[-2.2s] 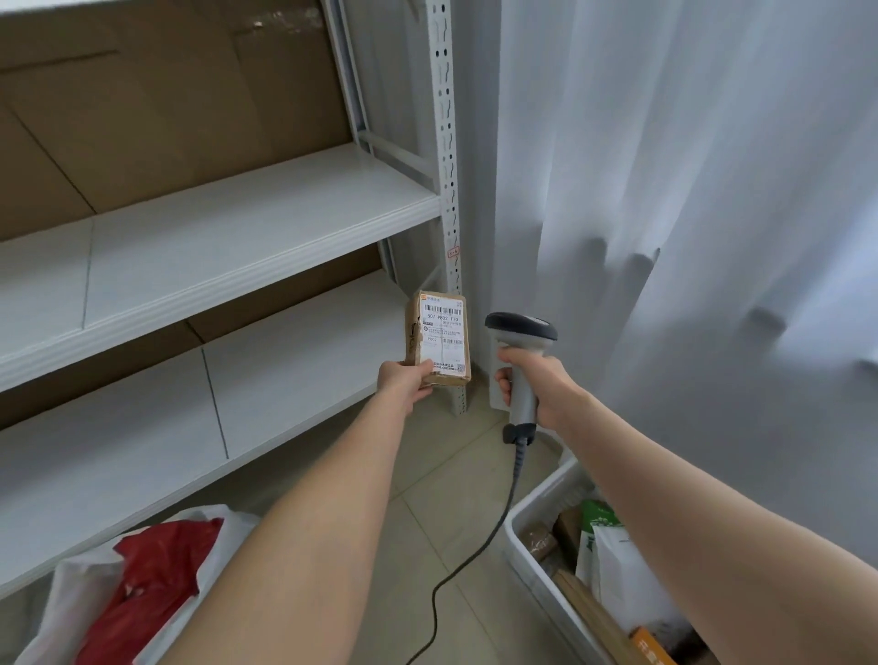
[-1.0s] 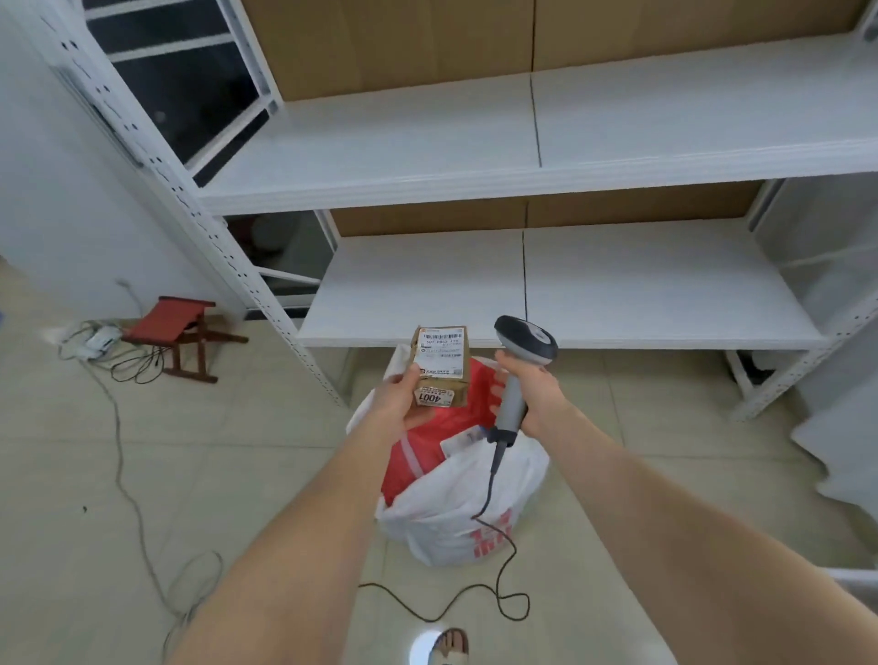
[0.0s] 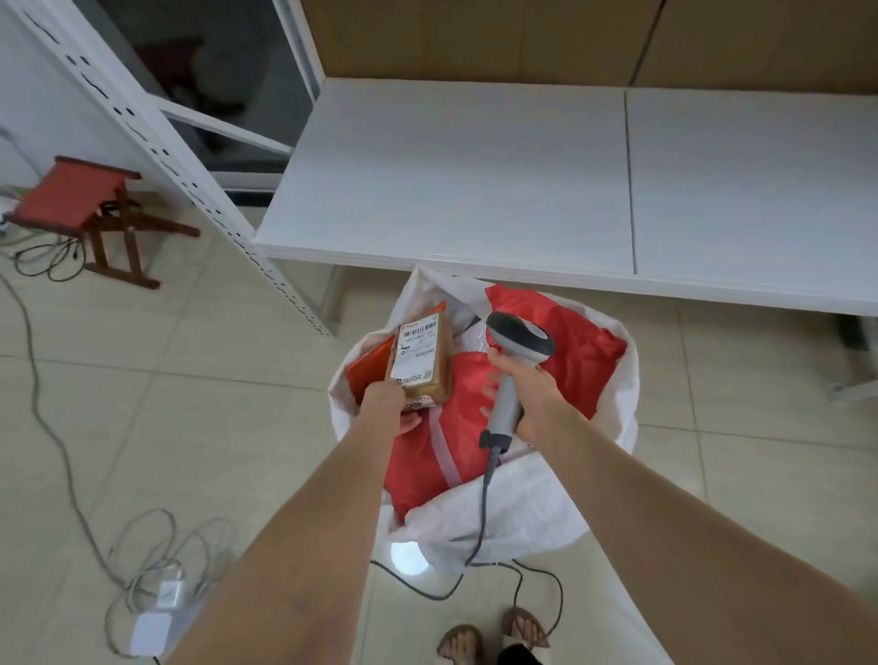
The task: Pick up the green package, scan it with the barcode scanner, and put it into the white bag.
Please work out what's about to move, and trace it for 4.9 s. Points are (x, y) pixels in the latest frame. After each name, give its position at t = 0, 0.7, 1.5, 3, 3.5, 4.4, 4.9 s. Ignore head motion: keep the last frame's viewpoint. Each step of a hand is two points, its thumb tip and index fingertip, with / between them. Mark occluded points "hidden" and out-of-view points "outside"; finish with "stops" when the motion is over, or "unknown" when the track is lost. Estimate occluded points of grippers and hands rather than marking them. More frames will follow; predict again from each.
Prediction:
gray corded barcode scanner: (513, 370) (653, 397) hidden outside outside outside hidden
left hand: (394, 392)/(398, 393) (514, 336)/(515, 345) unknown
right hand: (479, 356)/(485, 364) (608, 362)/(611, 371) unknown

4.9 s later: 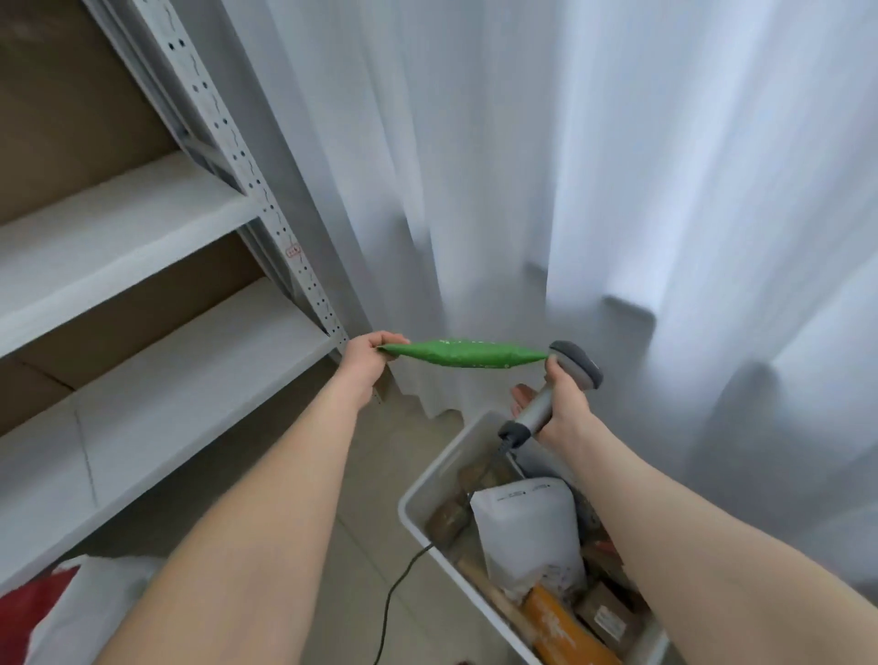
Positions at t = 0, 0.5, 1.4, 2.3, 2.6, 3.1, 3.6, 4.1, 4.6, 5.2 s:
gray corded barcode scanner: (556, 389) (518, 358) (438, 358) (375, 339) (334, 348) (144, 479) outside outside outside outside
green and white package: (466, 354) (401, 324) (322, 272) (258, 274) (202, 303) outside outside outside outside outside
left hand: (393, 360)/(408, 348) (317, 303)/(337, 302) (317, 311)/(320, 302) (271, 316)/(268, 311) (227, 341)/(232, 334) outside outside outside outside outside
right hand: (541, 352)/(535, 372) (479, 381)/(497, 360) (404, 354)/(412, 357) (345, 343)/(349, 341) (299, 350)/(315, 346) (75, 497)/(134, 474) outside outside outside outside

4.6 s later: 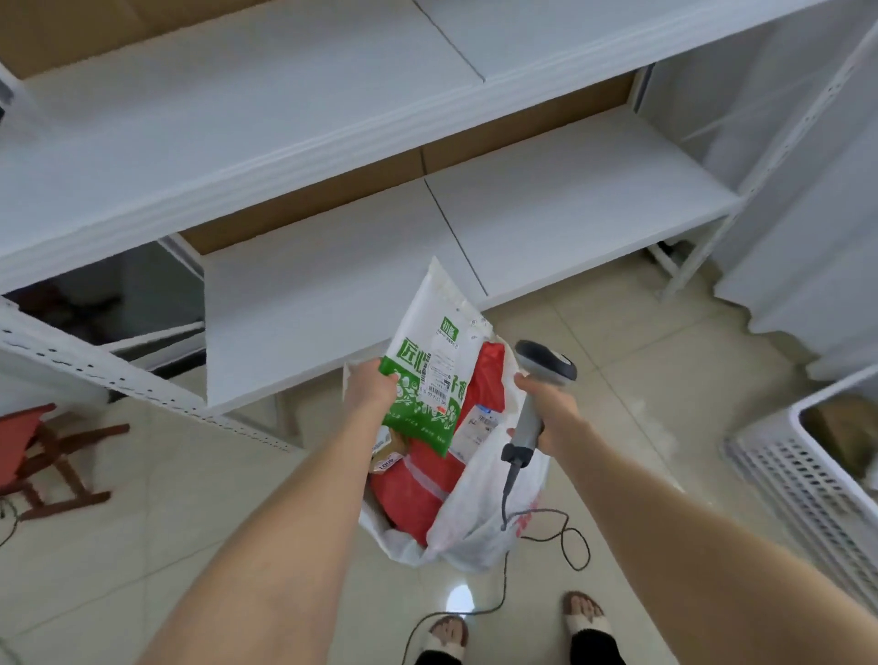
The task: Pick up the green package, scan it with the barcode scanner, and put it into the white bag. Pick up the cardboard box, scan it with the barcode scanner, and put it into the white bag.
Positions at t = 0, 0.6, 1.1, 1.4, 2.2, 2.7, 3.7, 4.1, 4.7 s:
gray corded barcode scanner: (536, 392) (518, 447) (547, 445) (560, 431) (558, 382) (556, 388) (661, 389) outside outside
green and white package: (435, 359) (476, 437) (466, 437) (472, 443) (490, 459) (492, 476) (513, 469) stops
left hand: (392, 373)/(397, 371) (443, 461)/(444, 458) (481, 495)/(504, 436) unknown
right hand: (509, 383)/(522, 391) (498, 442)/(505, 446) (531, 436)/(539, 439) (543, 424)/(549, 426) (536, 373)/(545, 378) (540, 385)/(548, 390) (633, 383)/(645, 388) outside outside

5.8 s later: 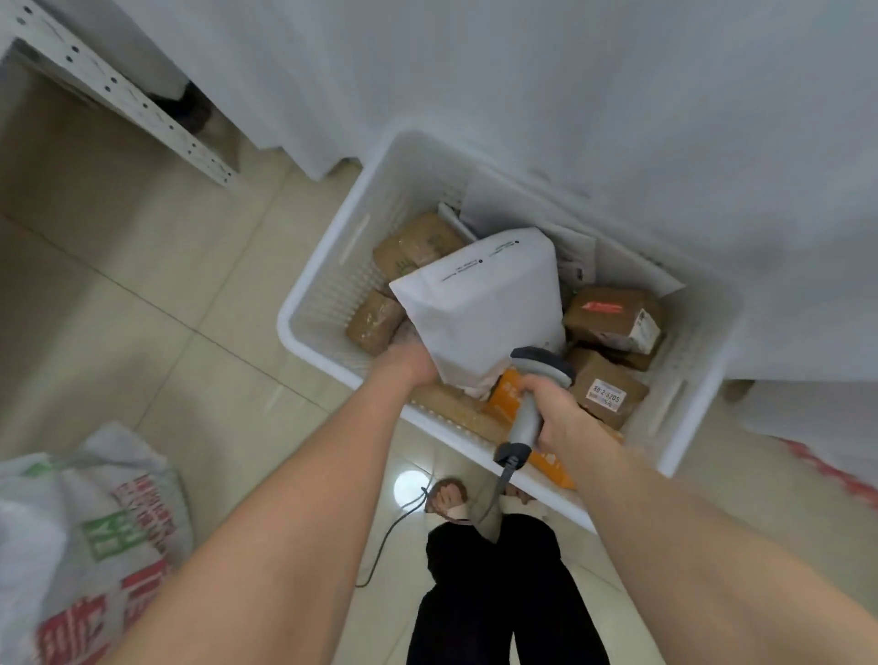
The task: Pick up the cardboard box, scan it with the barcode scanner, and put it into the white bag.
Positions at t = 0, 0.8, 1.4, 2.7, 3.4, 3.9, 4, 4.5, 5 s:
gray corded barcode scanner: (532, 396) (570, 287) outside hidden hidden hidden hidden hidden hidden
flat cardboard box with blue-marked label: (460, 410) (456, 268) outside hidden hidden hidden hidden hidden outside
left hand: (444, 366)/(425, 345) (369, 212)/(358, 227) unknown
right hand: (511, 387)/(521, 395) (534, 272)/(556, 288) unknown

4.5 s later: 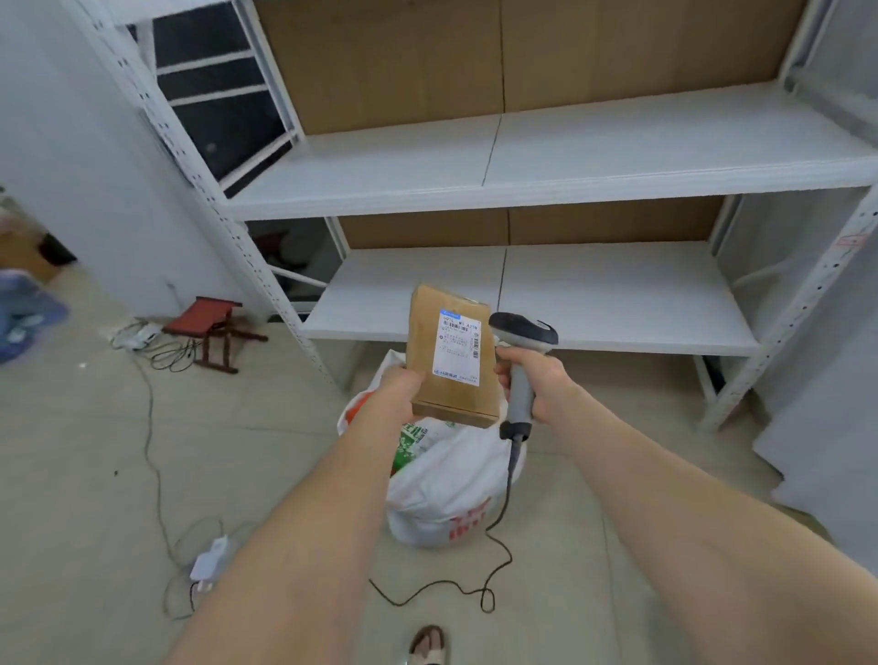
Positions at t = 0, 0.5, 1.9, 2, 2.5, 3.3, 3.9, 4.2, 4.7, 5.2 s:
gray corded barcode scanner: (521, 363) (428, 354) (521, 387) (556, 406) outside outside outside outside outside outside
flat cardboard box with blue-marked label: (454, 355) (389, 380) (426, 391) stops
left hand: (423, 377)/(425, 375) (354, 365)/(354, 365) (483, 355)/(494, 349) (515, 364)/(529, 357) (781, 538)/(788, 518) outside outside outside outside outside
right hand: (494, 354)/(496, 361) (409, 348)/(413, 354) (507, 372)/(510, 378) (542, 387)/(545, 394) (840, 622)/(832, 635) outside outside outside outside outside

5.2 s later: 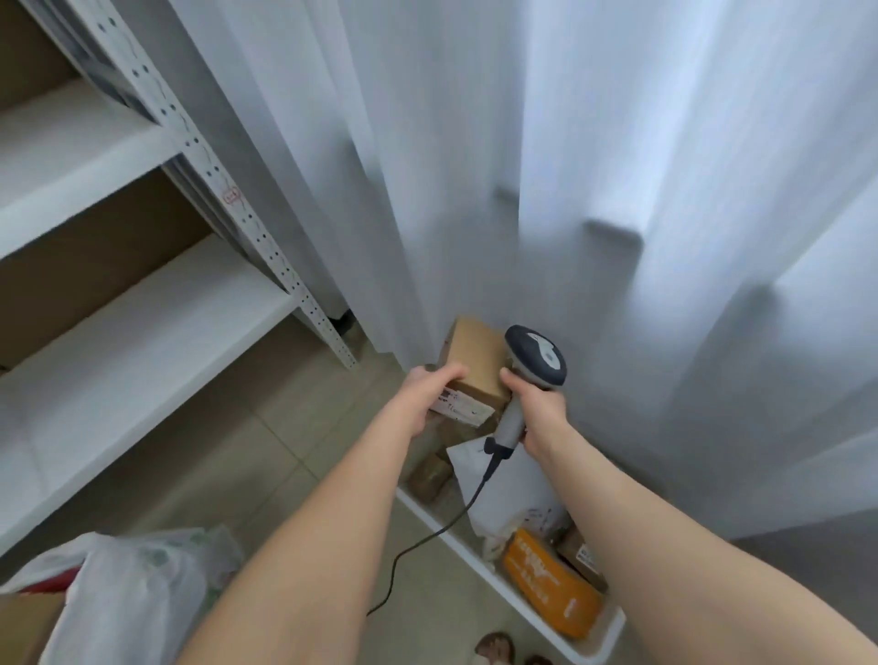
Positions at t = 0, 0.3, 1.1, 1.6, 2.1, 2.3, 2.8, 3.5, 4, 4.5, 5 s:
gray corded barcode scanner: (524, 384) (492, 339) (399, 274) (318, 296) (260, 316) (233, 320) (173, 339) (157, 351) (161, 362) (146, 400) outside
cardboard box with red sticker: (473, 370) (440, 323) (299, 235) (246, 268) (219, 289) (209, 294) (168, 310) (161, 325) (168, 335) (129, 367) (9, 457)
left hand: (468, 369)/(443, 376) (460, 346)/(413, 315) (262, 253)/(278, 244) (229, 300)/(205, 266) (193, 319)/(181, 294) (185, 325)/(169, 300) (141, 344)/(129, 317) (131, 358)/(123, 333) (140, 371)/(128, 344) (97, 411)/(82, 380) outside
right hand: (496, 372)/(508, 373) (461, 320)/(470, 327) (348, 262)/(369, 261) (278, 300)/(287, 301) (223, 318)/(224, 322) (199, 326)/(200, 330) (135, 348)/(138, 352) (110, 364)/(124, 364) (123, 377)/(123, 382) (92, 417)/(105, 419) outside

